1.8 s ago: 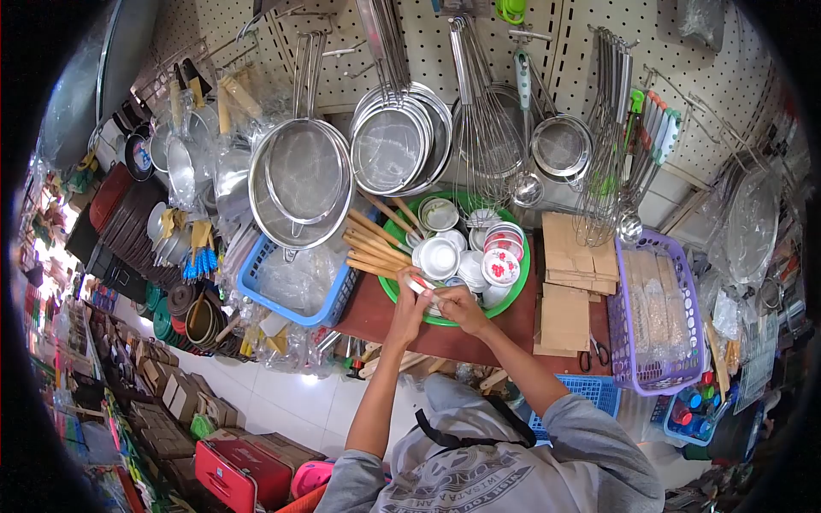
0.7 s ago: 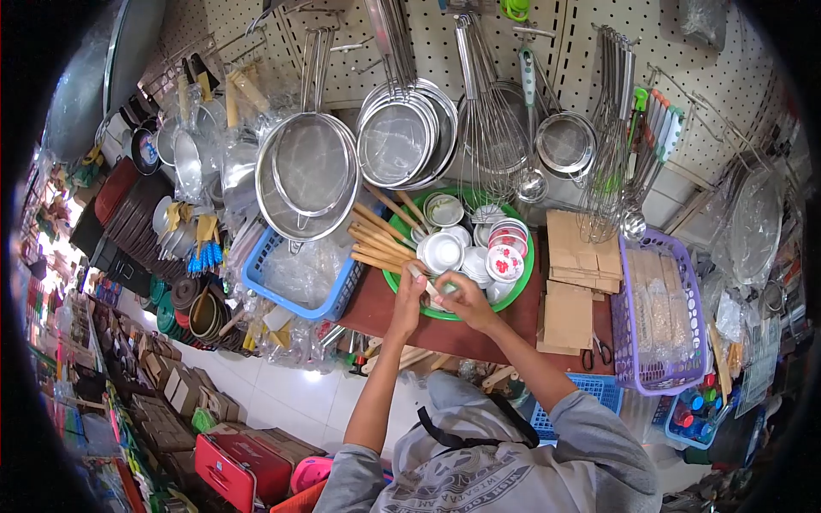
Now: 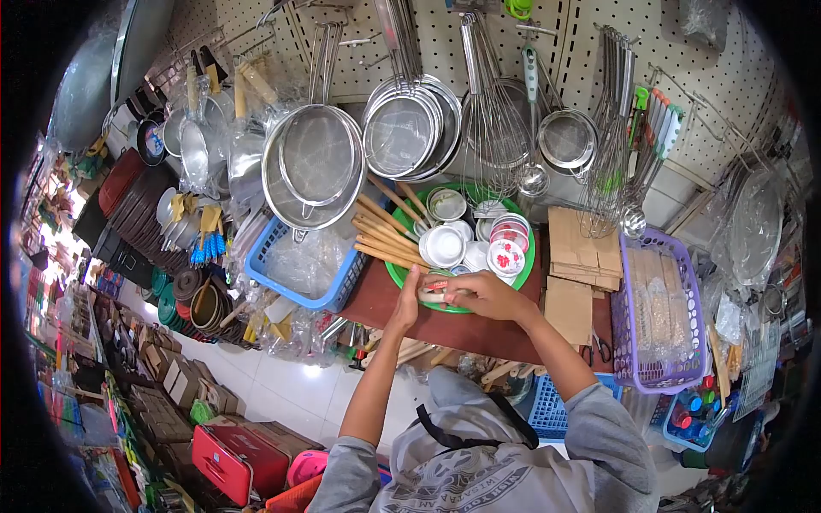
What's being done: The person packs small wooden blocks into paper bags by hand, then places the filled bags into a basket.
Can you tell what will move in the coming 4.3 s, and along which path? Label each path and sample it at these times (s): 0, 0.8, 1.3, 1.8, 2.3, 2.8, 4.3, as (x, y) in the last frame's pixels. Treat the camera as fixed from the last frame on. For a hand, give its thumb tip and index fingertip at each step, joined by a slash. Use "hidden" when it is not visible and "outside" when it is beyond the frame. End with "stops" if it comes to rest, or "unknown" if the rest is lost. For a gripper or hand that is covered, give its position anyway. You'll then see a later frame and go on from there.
left hand: (414, 264)/(447, 278) (424, 281)/(424, 254) (421, 276)/(424, 261) (418, 275)/(422, 262) (414, 274)/(420, 263) (409, 272)/(422, 266) (418, 272)/(430, 275)
right hand: (449, 302)/(450, 300) (446, 299)/(436, 301) (445, 297)/(430, 299) (436, 292)/(440, 303) (434, 298)/(431, 307) (428, 303)/(422, 304) (447, 294)/(447, 293)

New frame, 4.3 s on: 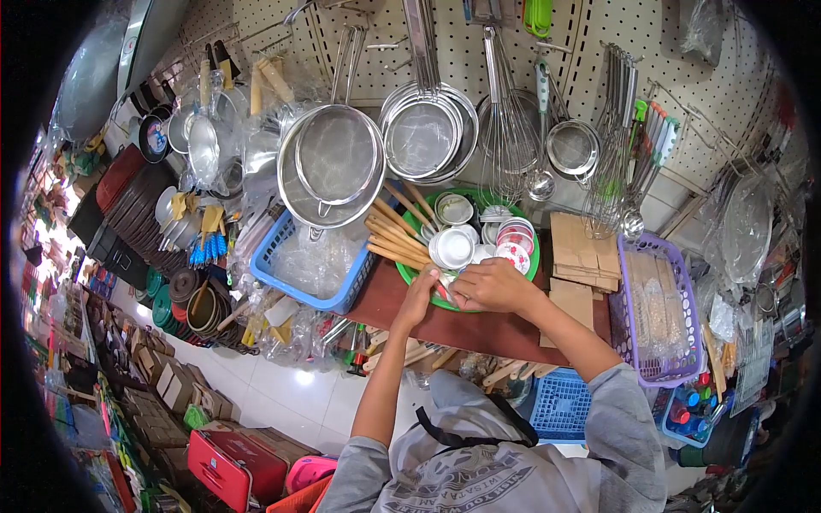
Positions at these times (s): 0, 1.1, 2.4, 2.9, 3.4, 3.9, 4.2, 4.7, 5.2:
roll of clear tape: (441, 290) (440, 289) (570, 350) (578, 368) stops
left hand: (429, 272)/(439, 276) (427, 266)/(437, 284) (571, 358)/(574, 357) (584, 364)/(583, 366) (580, 355)/(566, 348) (582, 353)/(570, 343) (579, 352)/(568, 342) stops
right hand: (463, 291)/(464, 290) (459, 296)/(465, 292) (581, 337)/(579, 336) (588, 344)/(585, 345) (585, 340)/(582, 338) (584, 338)/(580, 337) (584, 339)/(582, 336) (584, 339)/(583, 331) (592, 338)/(589, 330)

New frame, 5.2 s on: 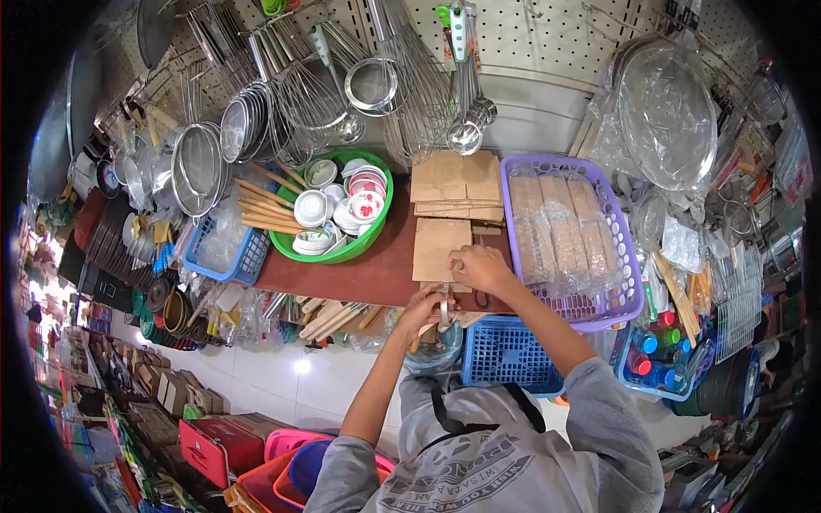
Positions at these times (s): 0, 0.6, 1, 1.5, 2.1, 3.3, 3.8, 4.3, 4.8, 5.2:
roll of clear tape: (444, 312) (439, 315) (439, 315) (438, 319) (437, 321) (434, 321) (430, 323) (423, 320) (414, 321) (411, 323)
black-handled scissors: (482, 295) (482, 295) (482, 295) (482, 295) (482, 295) (482, 295) (471, 285) (450, 297) (429, 312) (447, 321)
left hand: (445, 295)/(446, 286) (438, 301)/(441, 293) (440, 300)/(442, 291) (440, 300)/(440, 289) (441, 302)/(439, 288) (436, 305)/(439, 291) (434, 310)/(436, 291) (427, 307)/(432, 288) (419, 309)/(427, 295) (418, 309)/(425, 296)
right hand: (455, 275)/(453, 266) (453, 294)/(440, 279) (456, 292)/(440, 282) (456, 288)/(441, 280) (456, 287)/(441, 282) (482, 295)/(484, 263) (474, 307)/(495, 281) (461, 306)/(468, 298) (446, 329)/(460, 324) (458, 342)/(475, 339)

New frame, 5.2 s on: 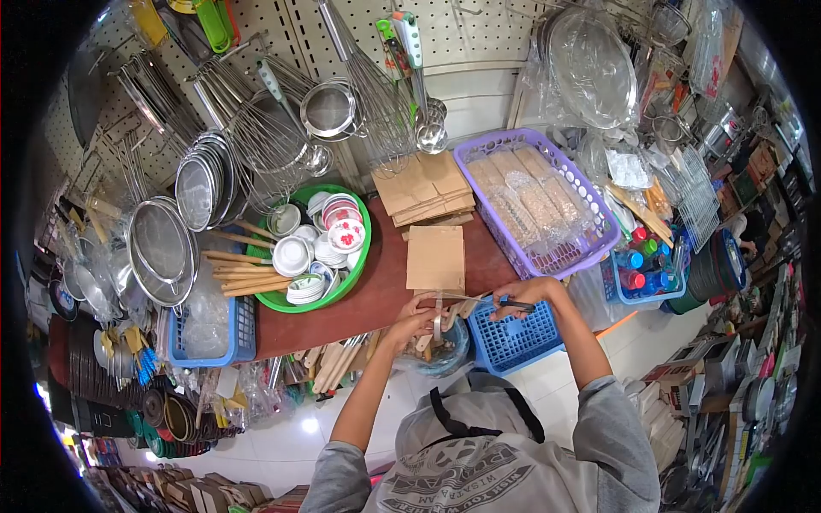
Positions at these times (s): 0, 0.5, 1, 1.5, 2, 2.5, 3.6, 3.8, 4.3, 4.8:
roll of clear tape: (437, 326) (437, 327) (437, 326) (436, 327) (386, 287) (390, 277) stops
black-handled scissors: (488, 301) (475, 298) (472, 299) (471, 299) (480, 280) (479, 259) (485, 269) stops
small brown folding cardboard box: (435, 259) (435, 259) (435, 259) (435, 259) (435, 259) (435, 259) (443, 270) (462, 276) (469, 276) (465, 270)
left hand: (438, 310)/(436, 297) (438, 310)/(429, 295) (436, 311)/(429, 294) (436, 313)/(424, 296) (401, 292)/(393, 280) (408, 289)/(401, 271) (423, 291)/(411, 271) (438, 299)/(425, 295) (471, 304)/(453, 292) (459, 289)/(419, 273)
right hand: (491, 321)/(500, 314) (476, 313)/(484, 308) (474, 314)/(482, 310) (473, 315)/(481, 309) (471, 292)/(471, 286) (476, 272)/(489, 259) (473, 284)/(458, 239) (485, 278)/(467, 241) (487, 269)/(471, 243) (488, 257)/(469, 239)

